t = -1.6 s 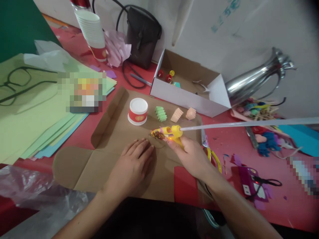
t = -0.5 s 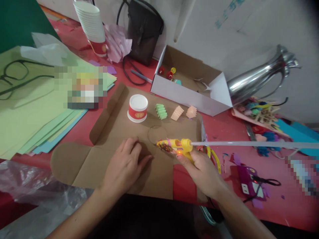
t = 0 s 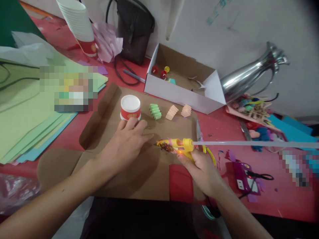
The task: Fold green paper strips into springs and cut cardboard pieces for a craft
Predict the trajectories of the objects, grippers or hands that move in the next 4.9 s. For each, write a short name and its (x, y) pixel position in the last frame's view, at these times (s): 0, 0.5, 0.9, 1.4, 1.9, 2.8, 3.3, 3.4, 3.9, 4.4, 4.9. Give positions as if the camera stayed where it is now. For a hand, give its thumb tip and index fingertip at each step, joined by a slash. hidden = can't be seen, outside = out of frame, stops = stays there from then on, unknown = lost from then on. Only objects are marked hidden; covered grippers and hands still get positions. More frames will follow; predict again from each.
yellow hot glue gun: (179, 145) (181, 145) (184, 142) (183, 146) (180, 147) (184, 129) (218, 121) (218, 123) (214, 129) stops
red and white paper cup: (131, 108) (131, 108) (131, 108) (131, 108) (131, 108) (131, 108) (131, 108) (131, 108) (130, 108) (161, 125) (154, 133)
left hand: (140, 138)/(154, 137) (141, 137)/(153, 137) (143, 138)/(153, 137) (142, 138)/(153, 137) (140, 137)/(154, 136) (141, 136)/(152, 135) (138, 137)/(151, 136) (137, 137)/(151, 137) (133, 116)/(118, 86) (128, 142)/(126, 119) (131, 152)/(127, 133)
right hand: (179, 153)/(178, 157) (181, 152)/(178, 152) (185, 149)/(182, 150) (182, 154)/(180, 154) (180, 155)/(178, 154) (186, 133)/(184, 139) (214, 123)/(213, 125) (213, 126)/(212, 127) (185, 113)/(185, 107) (163, 127)/(167, 107) (151, 138)/(156, 120)

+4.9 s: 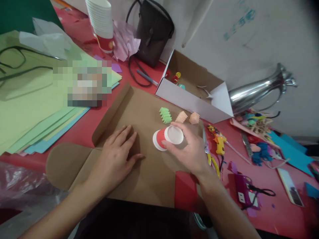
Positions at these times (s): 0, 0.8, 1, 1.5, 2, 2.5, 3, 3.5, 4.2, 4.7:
red and white paper cup: (168, 137) (166, 137) (165, 138) (176, 137) (180, 132) (167, 140) (162, 139) (162, 139) (163, 141) (162, 137)
left hand: (141, 154)/(138, 134) (141, 154)/(138, 134) (141, 154)/(137, 134) (148, 149)/(147, 117) (167, 138)/(167, 118) (158, 156)/(161, 120) (157, 150)/(160, 123) (157, 153)/(158, 117) (136, 142)/(129, 116) (164, 140)/(161, 120)
right hand: (165, 142)/(171, 124) (161, 142)/(168, 124) (161, 142)/(168, 125) (203, 138)/(200, 120) (192, 166)/(192, 153) (182, 158)/(178, 144) (173, 148)/(165, 144) (175, 150)/(168, 141) (159, 147)/(155, 127) (164, 156)/(173, 126)

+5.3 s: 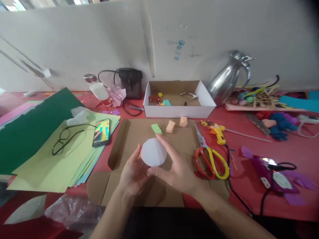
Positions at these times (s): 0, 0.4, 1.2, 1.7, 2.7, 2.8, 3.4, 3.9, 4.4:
red and white paper cup: (153, 153) (152, 153) (136, 134) (133, 130) stops
scissors with red and yellow handles: (207, 153) (207, 153) (205, 151) (206, 150) hidden hidden (296, 195) (255, 149) (238, 150)
small brown and white cardboard piece: hidden hidden (223, 190) (223, 190) (223, 190) (223, 190) (223, 190) (218, 179) (217, 178)
left hand: (144, 145)/(154, 146) (141, 145)/(153, 144) (137, 135)/(136, 123) (158, 190)/(163, 180) (192, 214)/(200, 207) (197, 215)/(204, 208) (214, 206)/(225, 196) (211, 203)/(225, 199) (211, 201)/(215, 191)
right hand: (150, 171)/(158, 135) (153, 168)/(162, 134) (205, 157)/(205, 151) (208, 159)/(209, 148) unknown

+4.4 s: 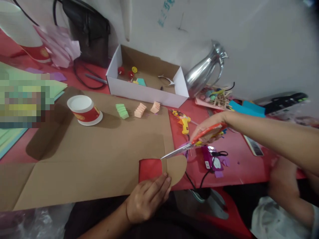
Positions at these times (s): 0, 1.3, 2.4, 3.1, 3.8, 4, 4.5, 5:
scissors with red and yellow handles: (195, 141) hidden (144, 130) (149, 154) (156, 184) (156, 184) (153, 175) (165, 156)
small brown and white cardboard piece: (174, 169) (172, 196) (118, 153) (86, 137) (119, 156) (119, 160) (122, 159) (114, 158)
left hand: (165, 189)/(171, 181) (152, 200)/(165, 196) (123, 156)/(126, 145) (91, 144)/(97, 135) (129, 153)/(137, 147) (129, 157)/(132, 161) (135, 156)/(134, 162) (119, 156)/(119, 154)

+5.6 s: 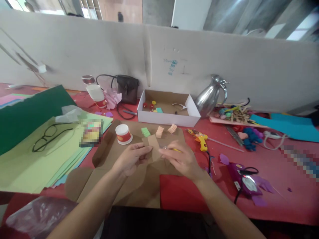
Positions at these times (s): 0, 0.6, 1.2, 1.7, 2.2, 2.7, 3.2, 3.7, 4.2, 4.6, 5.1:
scissors with red and yellow handles: (169, 149) (182, 140) stops
small brown and white cardboard piece: (154, 147) (156, 144) (158, 145) (158, 144) (160, 144) (162, 145) (157, 141) (155, 144) (154, 147) (151, 148) (158, 154)
left hand: (153, 148)/(151, 151) (158, 142)/(157, 142) (159, 145)/(161, 141) (158, 143)/(160, 137) (156, 146)/(163, 139) (154, 150)/(167, 142) (152, 145)/(153, 146) (152, 145)/(152, 147) (152, 150)/(152, 149) (148, 148)/(149, 147) (155, 157)/(153, 152)
right hand: (168, 155)/(162, 150) (159, 147)/(156, 144) (160, 141)/(162, 148) (162, 140)/(162, 148) (163, 141)/(162, 146) (165, 140)/(164, 145) (162, 142)/(161, 150) (160, 145)/(161, 152) (158, 148)/(159, 153) (157, 153)/(156, 150) (155, 159)/(152, 148)

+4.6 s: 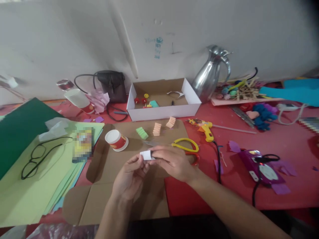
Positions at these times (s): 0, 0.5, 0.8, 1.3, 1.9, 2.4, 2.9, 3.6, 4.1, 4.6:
small brown and white cardboard piece: (147, 155) (154, 163) (154, 164) (156, 163) (159, 165) (165, 165) (166, 162) (146, 155) (148, 155) (150, 154)
left hand: (143, 156)/(144, 154) (153, 166)/(150, 161) (152, 166)/(151, 161) (154, 165)/(154, 162) (161, 167)/(158, 162) (166, 171)/(159, 163) (165, 166)/(162, 161) (145, 157)/(147, 153) (147, 157)/(148, 155) (148, 158)/(149, 158)
right hand: (153, 162)/(152, 158) (151, 172)/(145, 159) (152, 172)/(148, 159) (151, 169)/(148, 161) (148, 177)/(146, 160) (147, 174)/(154, 177) (149, 171)/(161, 169) (152, 158)/(154, 158) (153, 159)/(153, 158) (154, 156)/(155, 159)

